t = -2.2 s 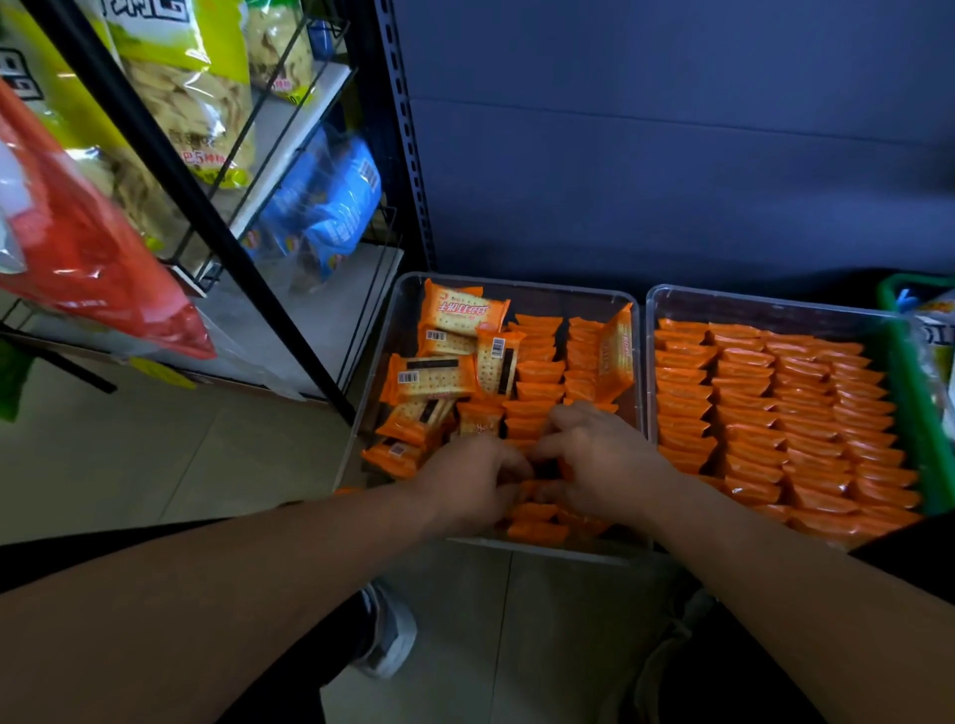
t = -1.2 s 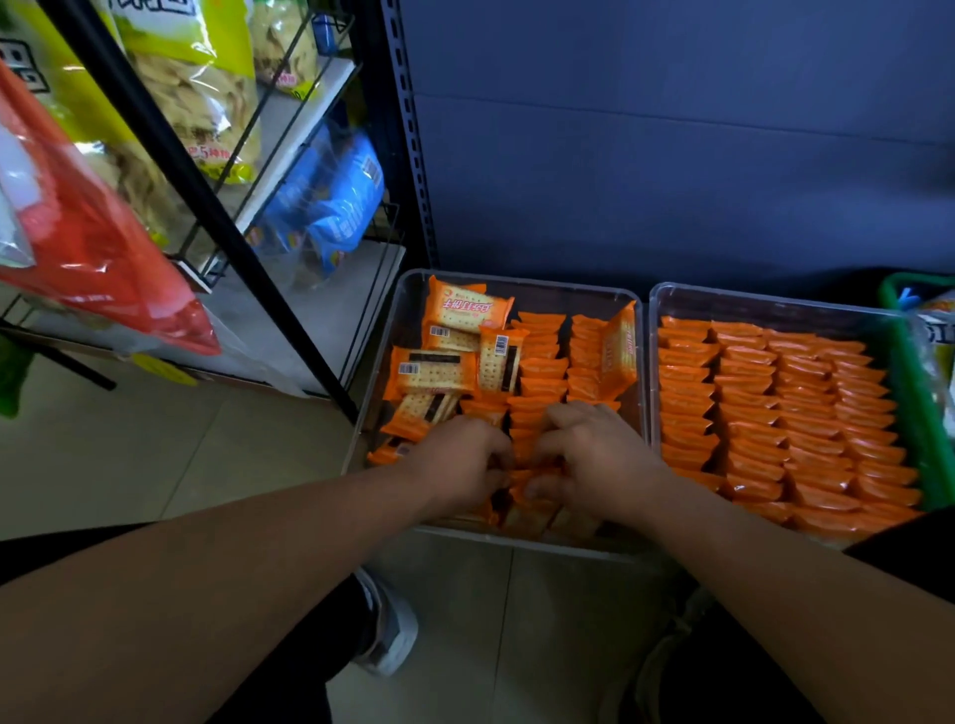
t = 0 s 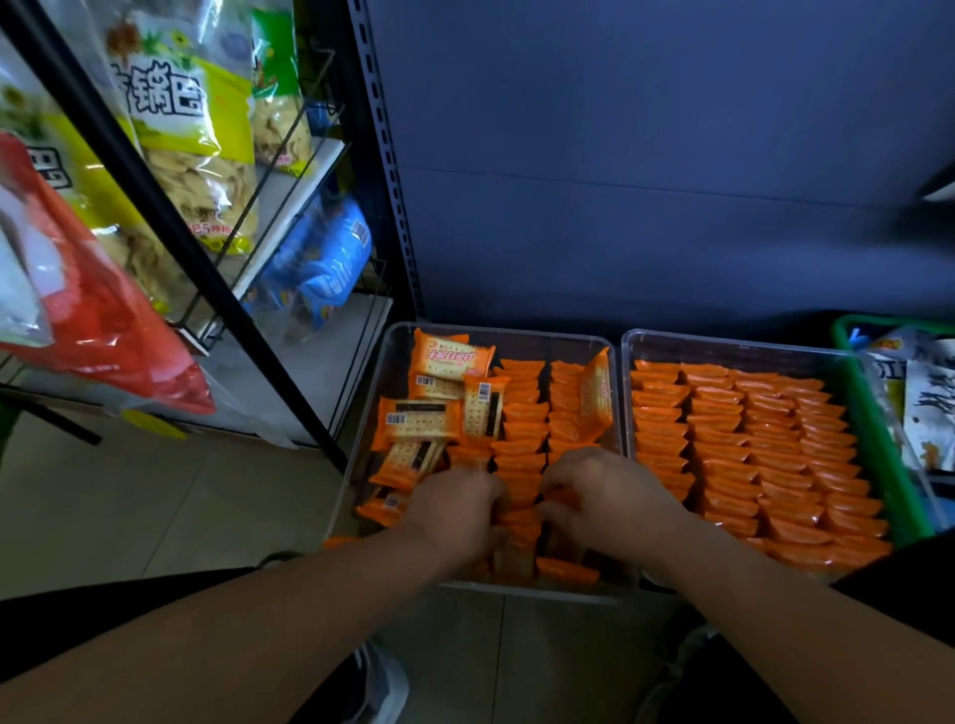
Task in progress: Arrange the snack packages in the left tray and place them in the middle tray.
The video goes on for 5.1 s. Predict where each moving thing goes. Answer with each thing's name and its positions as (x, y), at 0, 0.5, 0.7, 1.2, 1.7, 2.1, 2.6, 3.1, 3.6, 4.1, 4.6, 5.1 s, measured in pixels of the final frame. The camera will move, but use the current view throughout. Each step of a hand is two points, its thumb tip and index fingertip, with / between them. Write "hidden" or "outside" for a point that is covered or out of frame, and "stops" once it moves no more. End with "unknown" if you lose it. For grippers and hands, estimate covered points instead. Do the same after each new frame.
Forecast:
orange cracker packets with red lettering: (451, 358) (455, 359) (455, 371) (456, 375) (435, 323) (568, 431) (520, 459) (549, 445) (566, 445) (563, 450) stops
orange cracker packet: (482, 408) (482, 408) (482, 408) (483, 408) (517, 355) (557, 376) (531, 417) (547, 408) (553, 406) (556, 408) (557, 418) hidden
small bunch of orange cracker packets: (436, 388) (436, 388) (436, 388) (436, 388) (436, 388) (436, 388) (465, 385) (468, 397) (451, 363) (575, 484) (563, 513) (563, 513)
left hand: (507, 530)/(501, 516) (446, 363)/(447, 333) (453, 357)/(452, 330) (462, 399)/(446, 357) (440, 345)/(423, 315) (571, 426)/(548, 413) (474, 413)/(453, 368) (485, 402)/(460, 376) (464, 390)/(442, 361) (574, 489)/(568, 457) (503, 407)/(478, 377) (482, 439)/(469, 389)
right hand: (534, 504)/(534, 484) (540, 419)/(551, 422) (535, 389)/(538, 395) (494, 387)/(491, 354) (511, 327)/(511, 320) (557, 333)/(558, 334) (504, 458)/(494, 379) (532, 433)/(514, 368) (540, 418)/(528, 360) (554, 391)/(548, 367) (536, 393)/(531, 371) (523, 403)/(514, 371)

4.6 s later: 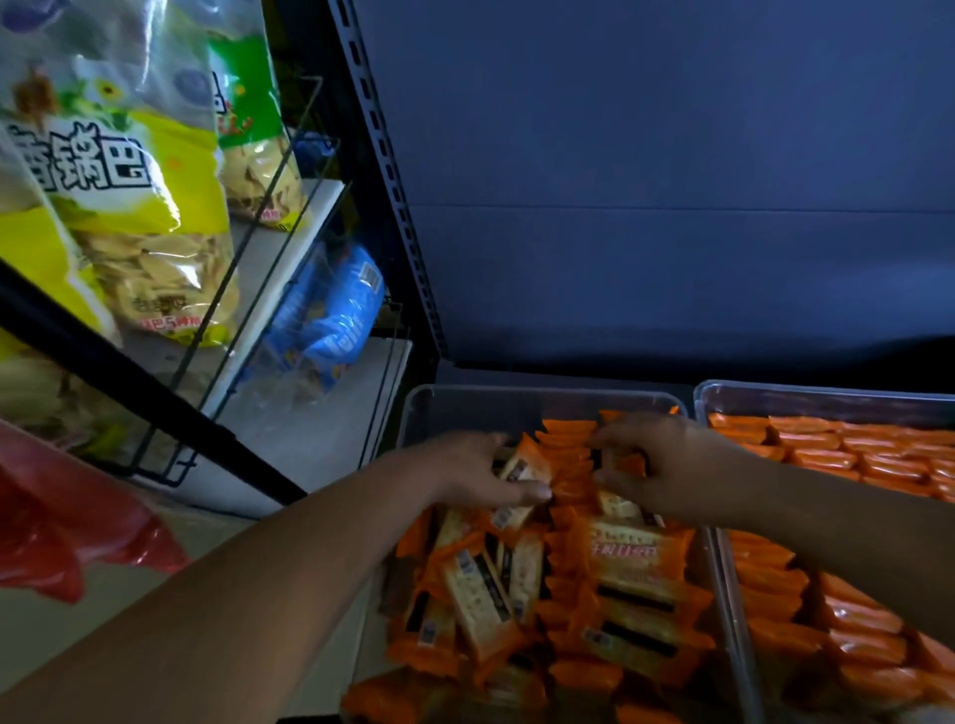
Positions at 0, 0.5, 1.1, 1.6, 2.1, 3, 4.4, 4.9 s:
handful of orange cracker packets: (515, 490) (498, 511) (502, 508) (551, 473) (633, 581) (651, 632) stops
orange cracker packet: hidden hidden hidden hidden hidden (511, 470) (486, 495) (497, 460)
left hand: (553, 491)/(516, 439) (529, 531)/(506, 452) (529, 541)/(514, 470) (577, 480)/(557, 423) (677, 584)/(601, 477) (522, 486)/(509, 473) (483, 512)/(491, 476) (515, 472)/(510, 432)
right hand: (594, 475)/(583, 441) (580, 495)/(562, 443) (570, 496)/(561, 468) (576, 441)/(564, 379) (600, 547)/(590, 458) (577, 496)/(565, 475) (593, 423)/(568, 421) (600, 421)/(575, 420)

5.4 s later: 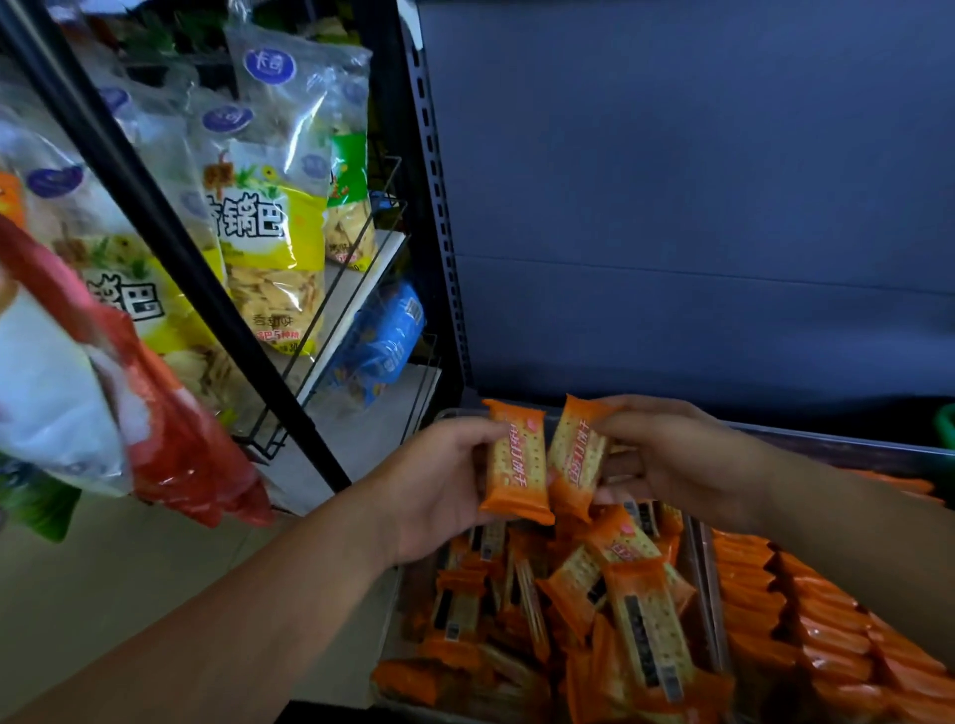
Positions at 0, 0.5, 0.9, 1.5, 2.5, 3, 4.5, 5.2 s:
orange cracker packet: (577, 455) (590, 436) (568, 409) (542, 420) (519, 449) (532, 449) stops
orange cracker packet: (516, 461) (520, 445) (543, 432) (539, 478) (516, 476) (533, 471) stops
orange cracker packet: hidden (486, 532) (486, 532) (486, 532) (486, 532) hidden (566, 443) (528, 484)
left hand: (509, 425)/(542, 434) (516, 442)/(518, 423) (534, 424)/(524, 397) (538, 476)/(526, 411) (468, 489)/(473, 484) (525, 520)/(518, 508) (525, 424)/(532, 404) (522, 473)/(522, 464)
right hand: (589, 427)/(570, 422) (604, 411)/(598, 409) (597, 424)/(581, 409) (545, 457)/(548, 399) (532, 456)/(529, 431) (607, 458)/(620, 467) (589, 470)/(572, 430) (603, 463)/(609, 473)

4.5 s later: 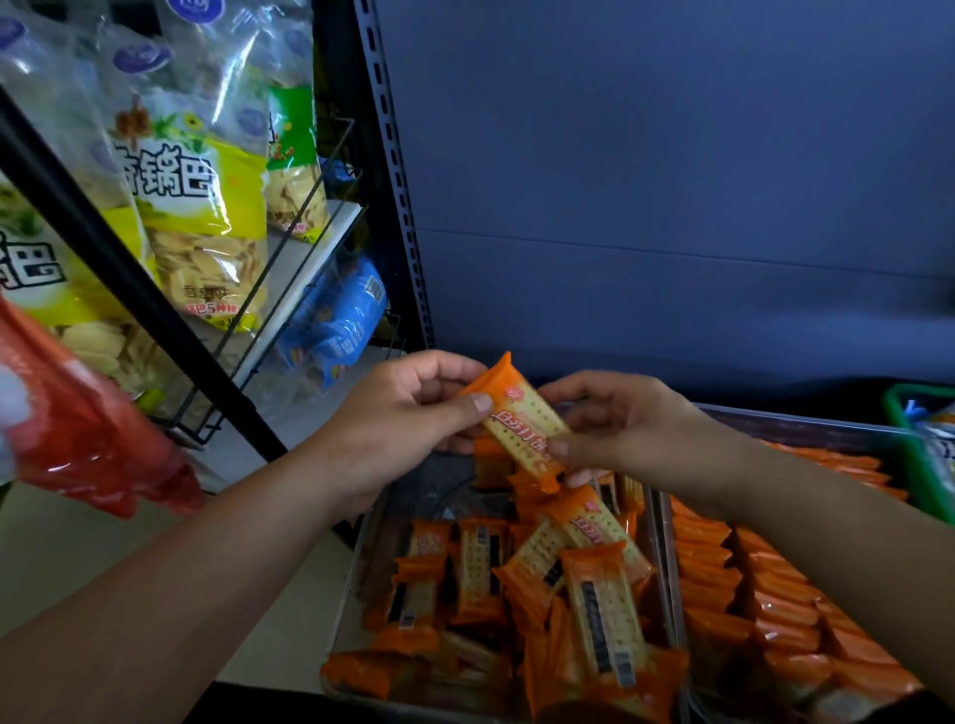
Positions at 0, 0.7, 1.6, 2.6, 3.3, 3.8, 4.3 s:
orange cracker packet: (521, 422) (489, 468) stops
orange cracker packet: (480, 567) (480, 567) (478, 565) (485, 465) (475, 440) (504, 430) (504, 440)
orange cracker packet: hidden hidden hidden (536, 450) (595, 429) (585, 443) (576, 444)
left hand: (482, 404)/(490, 384) (485, 457)/(485, 448) (497, 584)/(495, 516) (510, 470)/(490, 394) (477, 447)/(488, 418) (496, 448)/(502, 379) (494, 458)/(491, 393)
right hand: (547, 452)/(531, 410) (564, 445)/(570, 454) (566, 458)/(567, 462) (544, 475)/(528, 442) (612, 432)/(631, 420) (618, 421)/(640, 405) (585, 457)/(580, 427)

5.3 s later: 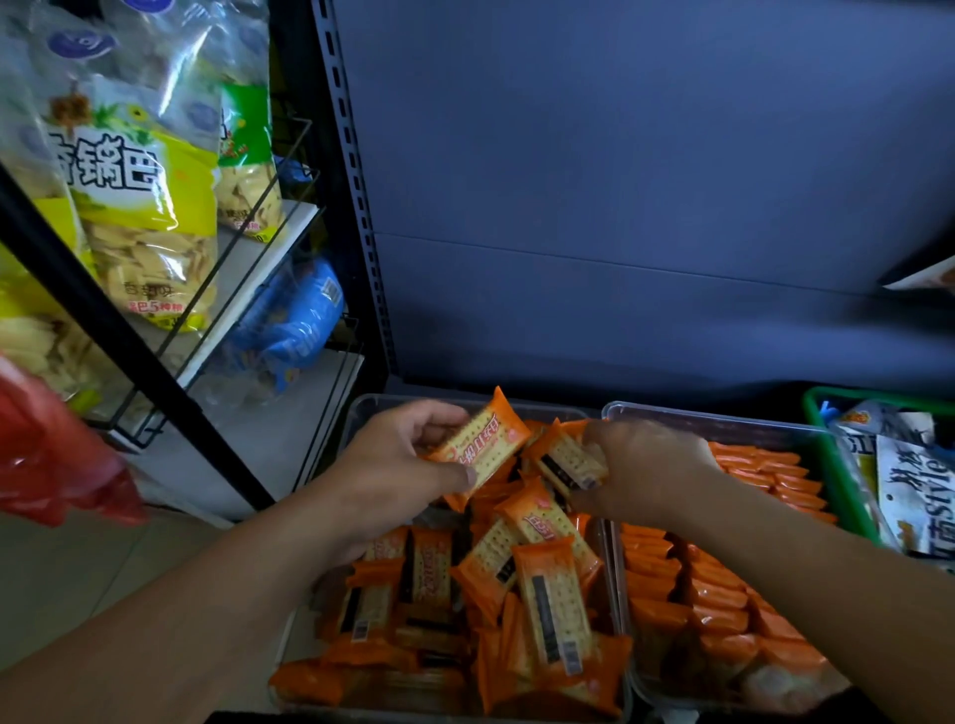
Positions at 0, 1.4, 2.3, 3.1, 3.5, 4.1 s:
orange cracker packet: (482, 446) (574, 480) (527, 473) (487, 460) (483, 464) (474, 448)
orange cracker packet: (430, 569) (430, 569) (428, 585) (418, 469) (442, 483) (456, 491)
left hand: (476, 474)/(472, 414) (454, 502)/(454, 513) (427, 571)/(430, 549) (383, 466)/(402, 417) (424, 459)/(433, 427) (365, 477)/(367, 468)
right hand: (567, 490)/(580, 439) (553, 431)/(558, 431) (521, 433)/(523, 433) (495, 424)/(489, 428) (487, 431)/(474, 426) (452, 473)/(459, 446)

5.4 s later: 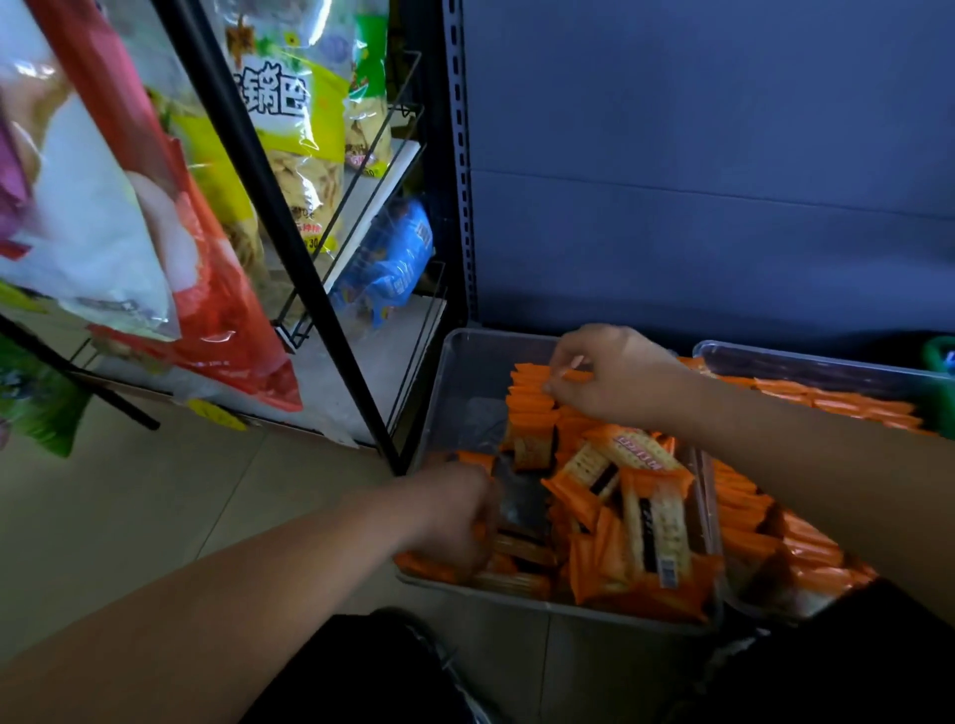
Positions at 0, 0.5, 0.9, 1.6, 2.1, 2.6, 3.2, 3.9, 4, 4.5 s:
orange cracker packet: (480, 530) (537, 427) (539, 385) (527, 443) (525, 455) (525, 455) hidden hidden hidden hidden
orange cracker packet: (467, 501) (467, 501) (467, 501) (467, 501) (467, 501) (465, 504) (499, 455) (615, 381) (628, 370) (600, 381)
orange cracker packet: hidden (474, 465) (474, 465) (474, 465) (480, 467) (488, 441) (500, 403) (547, 381) (537, 373) hidden
left hand: (480, 547)/(485, 538) (520, 395)/(524, 370) (500, 361)/(512, 353) (441, 457)/(452, 451) (486, 465)/(484, 459) (482, 508)/(491, 464) (505, 449)/(509, 415) (531, 358)/(538, 343) (519, 335)/(525, 326) (571, 358)/(566, 331)
right hand: (540, 383)/(553, 378) (551, 431)/(538, 404) (568, 394)/(561, 396) (527, 442)/(535, 417) (549, 385)/(570, 391) (633, 429)/(626, 427) (598, 443)/(592, 404) (610, 375)/(592, 369) (621, 363)/(612, 361) (594, 388)/(584, 361)

